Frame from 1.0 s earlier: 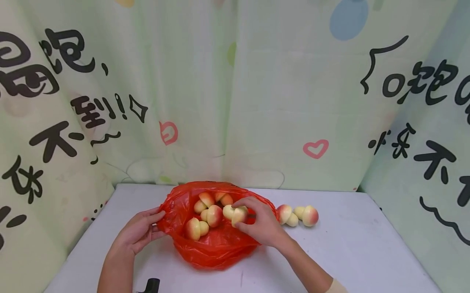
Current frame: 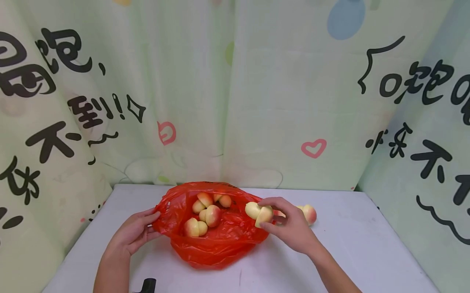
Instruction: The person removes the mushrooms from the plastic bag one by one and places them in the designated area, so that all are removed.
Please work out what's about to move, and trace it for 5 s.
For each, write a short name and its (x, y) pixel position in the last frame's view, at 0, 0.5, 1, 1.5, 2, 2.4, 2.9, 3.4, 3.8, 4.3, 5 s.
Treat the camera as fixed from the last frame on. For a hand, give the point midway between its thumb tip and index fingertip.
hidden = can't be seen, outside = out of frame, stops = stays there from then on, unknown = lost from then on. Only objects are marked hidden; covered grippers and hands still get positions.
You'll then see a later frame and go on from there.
yellow toy mushroom with red cap: (260, 213) (280, 210) (300, 212) (311, 221) (315, 228) (314, 232) stops
right hand: (265, 212) (284, 208) (303, 211) (312, 219) (317, 226) (315, 229) (315, 230) (314, 232) (313, 231) (314, 228) (314, 227)

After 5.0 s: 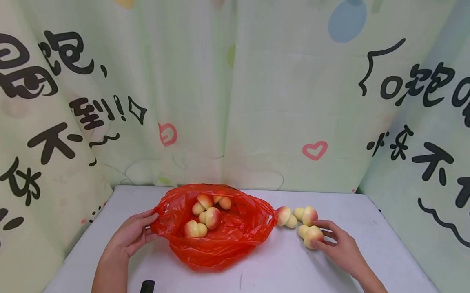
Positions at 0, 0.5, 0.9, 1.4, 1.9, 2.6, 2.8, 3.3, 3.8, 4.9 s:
right hand: (315, 229) (316, 229) (316, 228) (319, 222) (299, 215) (265, 206) (259, 204) (242, 206) (231, 208) (224, 198)

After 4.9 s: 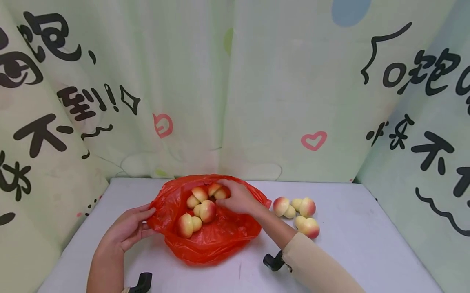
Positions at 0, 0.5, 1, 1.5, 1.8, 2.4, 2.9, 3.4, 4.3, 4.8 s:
yellow toy mushroom with red cap: (217, 192) (216, 192) (214, 191) (215, 191) (214, 192) (215, 192) (215, 194) (217, 195) (219, 202) (224, 206)
right hand: (222, 191) (218, 195) (220, 191) (221, 193) (220, 191) (222, 189) (221, 191) (221, 193) (224, 200) (228, 203)

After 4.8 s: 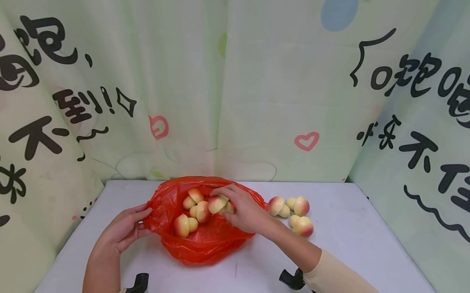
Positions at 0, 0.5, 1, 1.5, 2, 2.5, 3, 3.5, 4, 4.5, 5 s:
yellow toy mushroom with red cap: (220, 205) (234, 205) (252, 205) (267, 207) (280, 209) (282, 216) (280, 221) stops
right hand: (224, 203) (237, 203) (255, 203) (270, 205) (281, 209) (285, 213) (282, 218) (282, 220) (283, 221) (284, 219) (286, 218)

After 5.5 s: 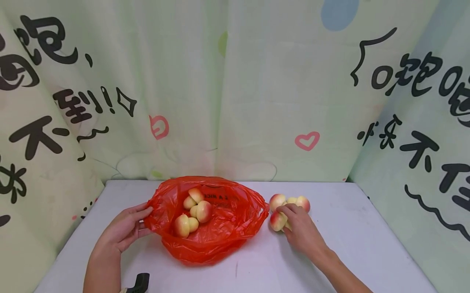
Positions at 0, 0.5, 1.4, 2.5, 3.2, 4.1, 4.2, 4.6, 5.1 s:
right hand: (285, 217) (286, 213) (256, 200) (213, 206) (204, 209) (206, 213) (208, 213) stops

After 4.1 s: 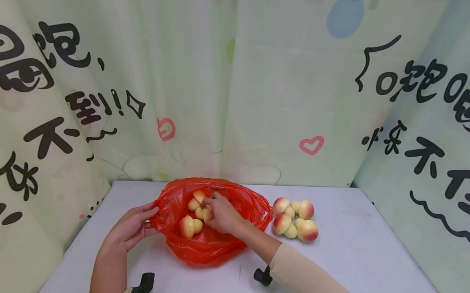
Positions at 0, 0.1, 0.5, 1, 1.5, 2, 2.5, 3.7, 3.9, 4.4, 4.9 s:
yellow toy mushroom with red cap: (205, 213) (205, 213) (206, 213) (208, 213) (211, 213) (215, 215) (224, 217) (247, 232) (254, 235) (273, 247) (294, 251)
right hand: (211, 214) (212, 214) (214, 214) (215, 214) (218, 214) (223, 216) (232, 219) (255, 233) (262, 237) (280, 247) (300, 251)

